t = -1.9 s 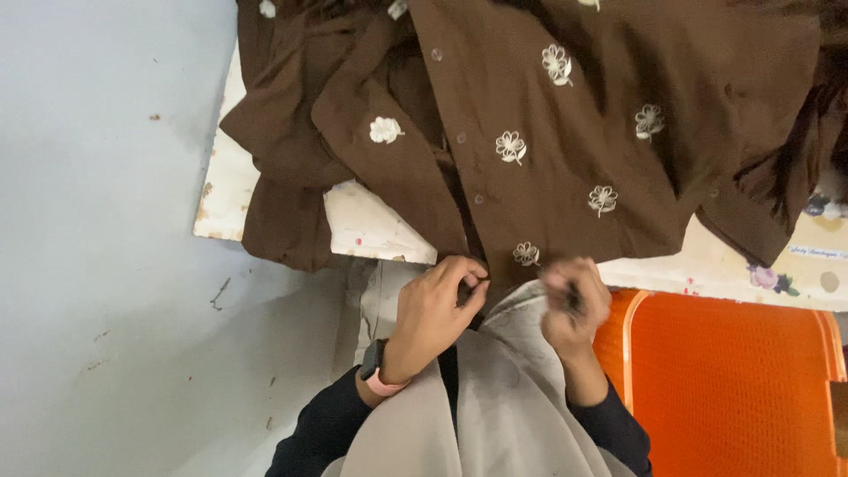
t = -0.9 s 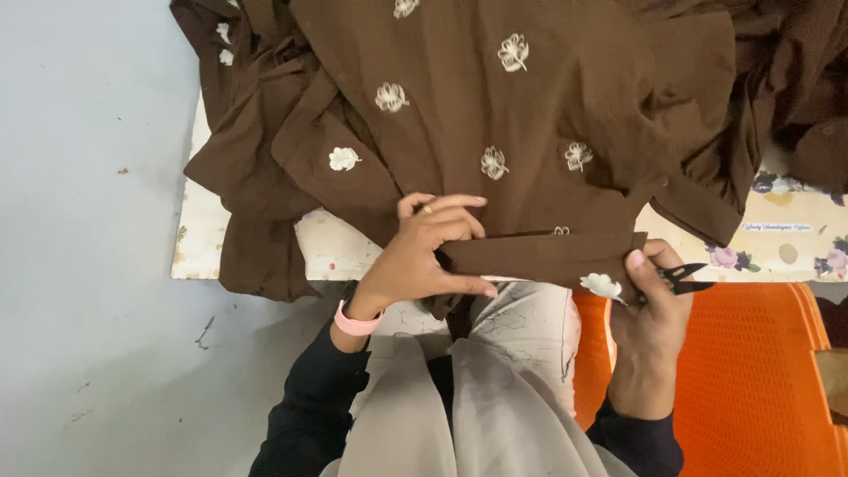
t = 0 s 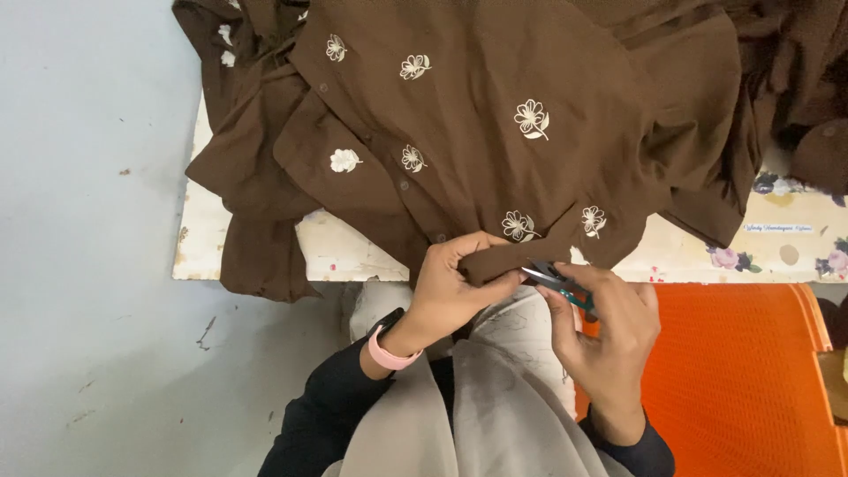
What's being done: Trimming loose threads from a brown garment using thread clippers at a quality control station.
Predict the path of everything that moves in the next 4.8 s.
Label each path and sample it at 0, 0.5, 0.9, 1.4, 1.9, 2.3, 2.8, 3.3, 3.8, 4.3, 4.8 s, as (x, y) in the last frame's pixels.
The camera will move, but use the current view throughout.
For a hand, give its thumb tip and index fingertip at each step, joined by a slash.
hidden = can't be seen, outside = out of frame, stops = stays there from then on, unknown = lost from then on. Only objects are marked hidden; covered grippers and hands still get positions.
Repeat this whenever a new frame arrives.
brown shirt with embroidered flowers: (504, 133) (498, 138) (493, 141) (489, 144) (491, 146) (489, 146) (492, 148) (491, 148) (491, 152) (491, 151) (493, 141)
teal and black thread clippers: (562, 288) (622, 273) (634, 270) (611, 328) (605, 324) (602, 299) (583, 277) (588, 298) (639, 289) (783, 273) (608, 329)
left hand: (520, 274)/(517, 262) (505, 286)/(485, 281) (477, 284)/(470, 218) (543, 266)/(555, 208) (534, 268)/(554, 266) (548, 274)/(544, 277) (545, 270)/(542, 269) (535, 266)/(532, 262) (545, 284)/(541, 263) (497, 306)/(446, 263) (538, 291)/(506, 277)
right hand: (548, 281)/(561, 275) (583, 257)/(632, 224) (580, 262)/(595, 239) (582, 273)/(577, 271) (585, 286)/(573, 297) (582, 272)/(605, 259) (577, 265)/(603, 269) (569, 292)/(588, 288) (580, 290)/(612, 241) (724, 249)/(726, 268) (566, 279)/(584, 268)

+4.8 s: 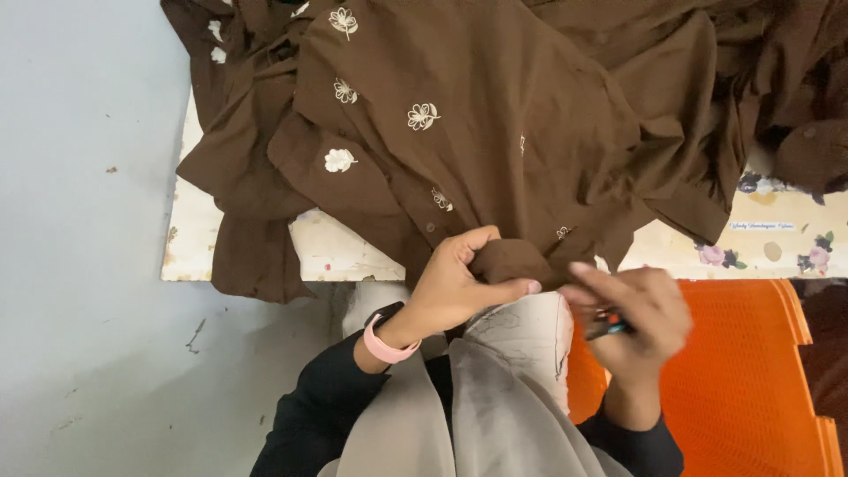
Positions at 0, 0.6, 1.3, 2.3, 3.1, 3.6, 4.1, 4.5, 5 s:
brown shirt with embroidered flowers: (493, 139) (503, 140) (500, 145) (500, 151) (513, 150) (503, 144) (489, 134) stops
teal and black thread clippers: (607, 325) (602, 264) (569, 286) (584, 301) (722, 257) (803, 231) (562, 315) (537, 260) (539, 245)
left hand: (539, 288)/(506, 275) (536, 293)/(559, 239) (529, 295)/(554, 236) (532, 321)/(557, 225) (343, 130)/(349, 124) (376, 143)/(341, 182) (472, 204)/(441, 234) (486, 226)/(456, 239) (503, 254)/(477, 249)
right hand: (565, 276)/(583, 265) (568, 244)/(586, 227) (539, 269)/(562, 261) (554, 310)/(556, 287) (835, 306)/(846, 294) (788, 229)/(812, 215) (535, 282)/(528, 276) (521, 268)/(537, 242) (530, 247)/(545, 229)

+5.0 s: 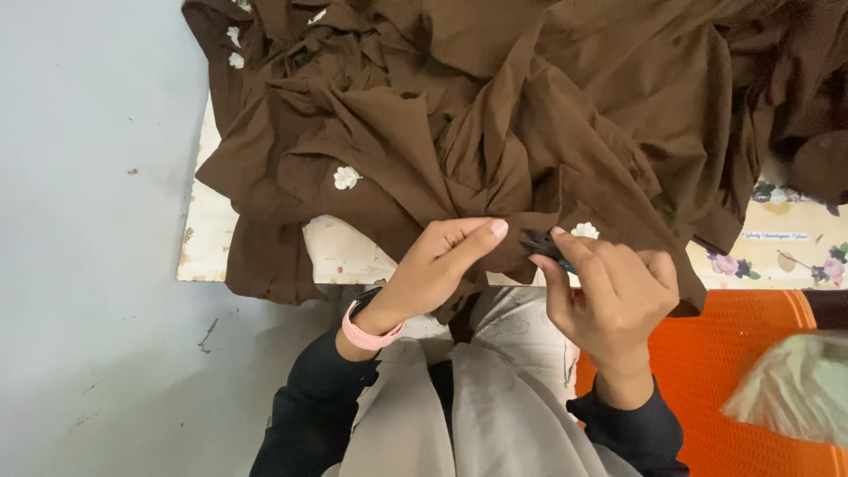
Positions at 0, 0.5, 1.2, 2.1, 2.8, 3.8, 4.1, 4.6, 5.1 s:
teal and black thread clippers: (550, 250) (582, 260) (602, 274) (603, 280) (542, 267) (672, 224) (619, 237) (573, 245) (547, 243)
left hand: (515, 259)/(489, 254) (534, 280)/(512, 258) (532, 294)/(523, 252) (514, 234)/(487, 235) (527, 240)/(519, 218) (478, 247)/(428, 228) (492, 226)/(439, 226) (489, 229)/(446, 215) (493, 239)/(454, 217)
right hand: (541, 253)/(556, 235) (560, 254)/(578, 239) (560, 257)/(574, 247) (571, 260)/(603, 241) (547, 269)/(552, 256) (657, 206)/(643, 191) (582, 236)/(593, 202) (544, 223)/(557, 214) (521, 244)/(538, 229)

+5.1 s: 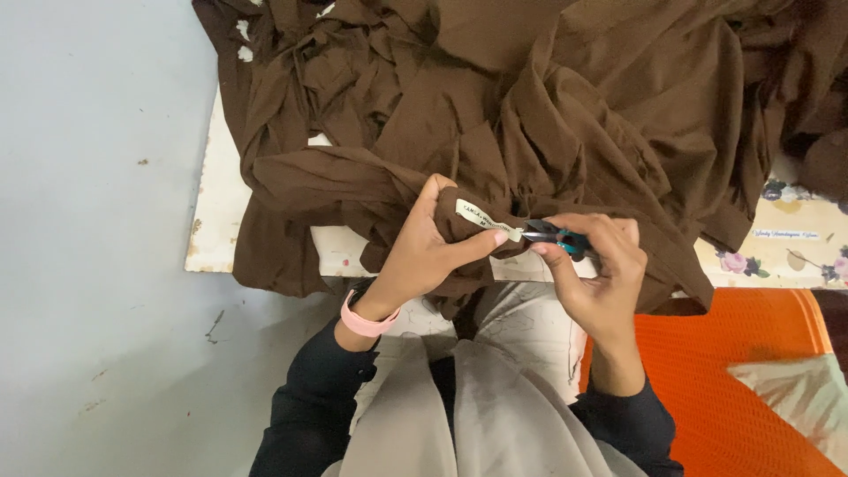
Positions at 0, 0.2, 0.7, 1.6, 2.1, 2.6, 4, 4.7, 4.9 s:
brown shirt with embroidered flowers: (519, 143) (517, 143) (510, 141) (517, 125) (508, 125) (512, 131) (516, 133) (495, 133) (490, 131)
teal and black thread clippers: (556, 238) (553, 239) (573, 242) (542, 241) (551, 360) (527, 255) (598, 252) (531, 229) (512, 229)
left hand: (503, 234)/(465, 211) (501, 236)/(466, 212) (504, 259)/(470, 236) (502, 247)/(484, 232) (515, 255)/(486, 227) (521, 263)/(492, 238) (381, 136)/(386, 168) (430, 228)/(430, 236) (427, 236)/(432, 245)
right hand: (531, 239)/(548, 225) (528, 239)/(543, 229) (532, 235)/(541, 227) (525, 243)/(536, 227) (513, 324)/(506, 340) (535, 252)/(539, 245) (635, 202)/(619, 214) (509, 237)/(529, 213) (487, 232)/(498, 217)

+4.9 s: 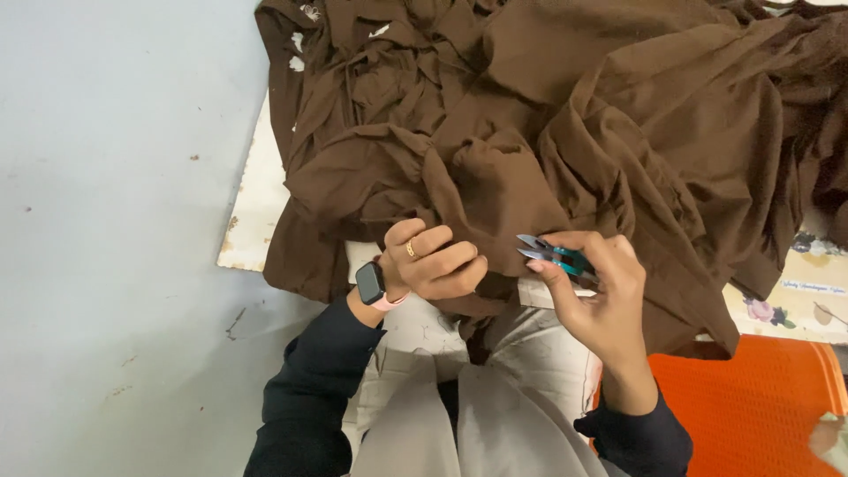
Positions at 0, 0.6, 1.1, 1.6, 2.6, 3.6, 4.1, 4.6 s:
teal and black thread clippers: (556, 257) (537, 262) (538, 264) (540, 298) (557, 307) (679, 323) (575, 307) (608, 330)
left hand: (476, 255)/(475, 265) (462, 252)/(478, 273) (465, 267)/(480, 280) (495, 256)/(486, 251) (544, 273)/(520, 257) (525, 250)/(504, 225) (537, 276)/(516, 255) (543, 275)/(499, 250)
right hand: (531, 257)/(543, 244) (521, 262)/(530, 254) (519, 266)/(533, 260) (531, 273)/(549, 241) (530, 273)/(535, 258) (615, 284)/(608, 289) (572, 269)/(547, 271) (570, 278)/(591, 259)

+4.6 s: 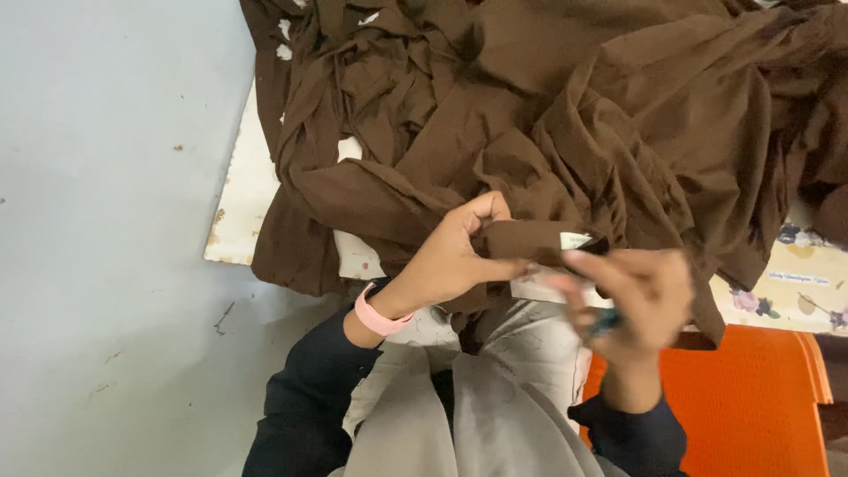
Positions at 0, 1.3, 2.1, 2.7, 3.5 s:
brown shirt with embroidered flowers: (537, 154) (548, 159) (553, 160) stops
teal and black thread clippers: (600, 322) (558, 264) (555, 271) (574, 324) (521, 276)
left hand: (536, 267)/(492, 243) (539, 271)/(497, 242) (533, 275)/(500, 247) (533, 272)/(507, 246) (346, 156)/(356, 158)
right hand: (563, 270)/(583, 252) (572, 259)/(577, 260) (580, 262)/(571, 269) (555, 279)/(563, 269) (580, 236)/(552, 250)

